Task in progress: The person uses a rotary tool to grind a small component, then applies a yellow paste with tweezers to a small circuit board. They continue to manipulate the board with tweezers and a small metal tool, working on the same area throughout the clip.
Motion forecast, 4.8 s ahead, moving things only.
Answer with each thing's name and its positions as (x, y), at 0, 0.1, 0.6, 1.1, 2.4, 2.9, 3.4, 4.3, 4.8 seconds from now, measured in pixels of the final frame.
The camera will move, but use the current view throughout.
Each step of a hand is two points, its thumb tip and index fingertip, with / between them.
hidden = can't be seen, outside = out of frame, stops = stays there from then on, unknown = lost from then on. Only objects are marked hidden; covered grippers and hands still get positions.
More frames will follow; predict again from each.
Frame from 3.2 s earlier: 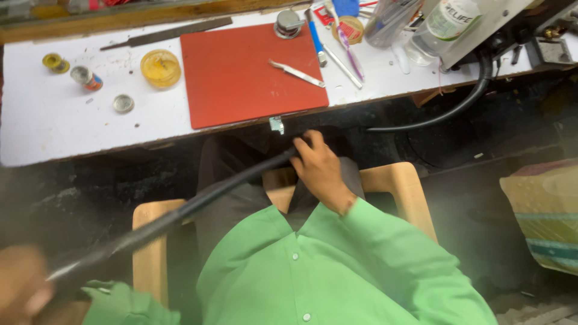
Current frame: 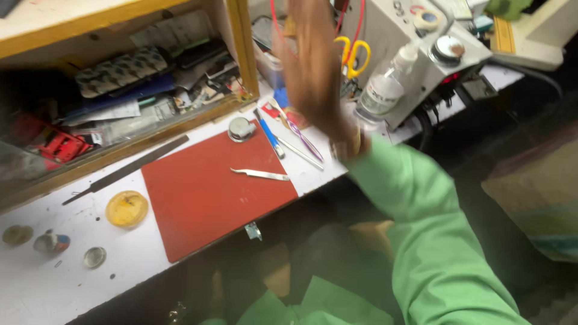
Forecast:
black hot air gun with metal nozzle and hose: (178, 314) (176, 316) (193, 304) (232, 263) (232, 258) (237, 253) (243, 253) (237, 255) (234, 254)
curved metal tweezers: (260, 174) (260, 174) (260, 174) (260, 174) (260, 174) (260, 174) (260, 174) (221, 176) (147, 194)
left hand: (216, 267)/(208, 274) (218, 264)/(209, 270) (227, 258)/(213, 265) (251, 237)/(245, 241) (249, 231)/(221, 228) (254, 231)/(226, 223) (258, 231)/(240, 226) (256, 235)/(247, 237) (252, 234)/(242, 237)

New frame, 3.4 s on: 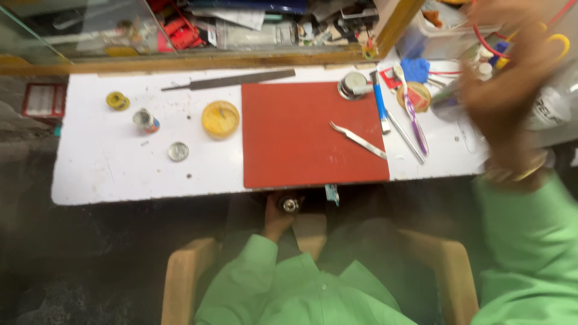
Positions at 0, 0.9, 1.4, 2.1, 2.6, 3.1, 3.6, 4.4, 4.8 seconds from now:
black hot air gun with metal nozzle and hose: (289, 205) (288, 205) (286, 203) (286, 202) (284, 201) (290, 207) (311, 197) stops
curved metal tweezers: (359, 140) (322, 123) (241, 110) (242, 110) (239, 110) (374, 164) (405, 219) (366, 183) (364, 186)
left hand: (311, 192)/(295, 179) (313, 194)/(304, 192) (310, 192)/(299, 190) (310, 191)/(298, 190) (308, 191)/(295, 192) (315, 198)/(302, 195) (331, 191)/(317, 184) (331, 191)/(321, 176) (331, 191)/(322, 176)

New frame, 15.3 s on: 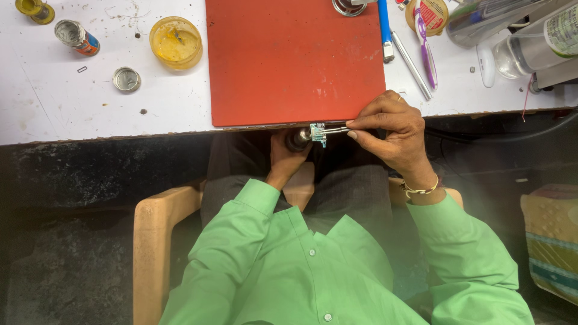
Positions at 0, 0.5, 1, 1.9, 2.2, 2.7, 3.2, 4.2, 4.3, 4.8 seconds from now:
curved metal tweezers: (350, 129) (349, 129) (349, 128) (372, 107) (387, 100) (357, 126) (354, 131) (350, 132) stops
right hand: (349, 134)/(352, 125) (348, 133)/(351, 125) (348, 133)/(351, 125) (372, 110)/(374, 101) (383, 109)/(386, 94) (357, 131)/(360, 119) (353, 135)/(355, 125) (349, 136)/(351, 126) stops

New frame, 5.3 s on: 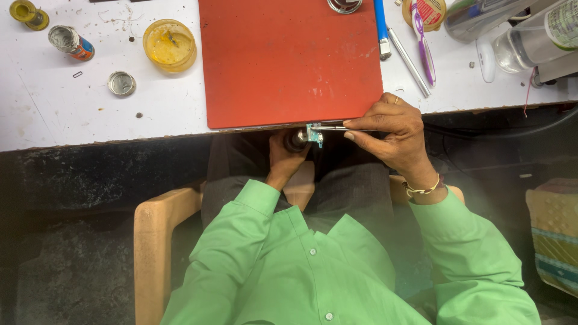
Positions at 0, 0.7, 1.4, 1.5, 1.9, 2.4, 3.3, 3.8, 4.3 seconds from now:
right hand: (347, 135)/(349, 124) (347, 135)/(349, 123) (353, 130)/(355, 120) (353, 131)/(355, 120) (357, 135)/(362, 120) (349, 145)/(351, 132) stops

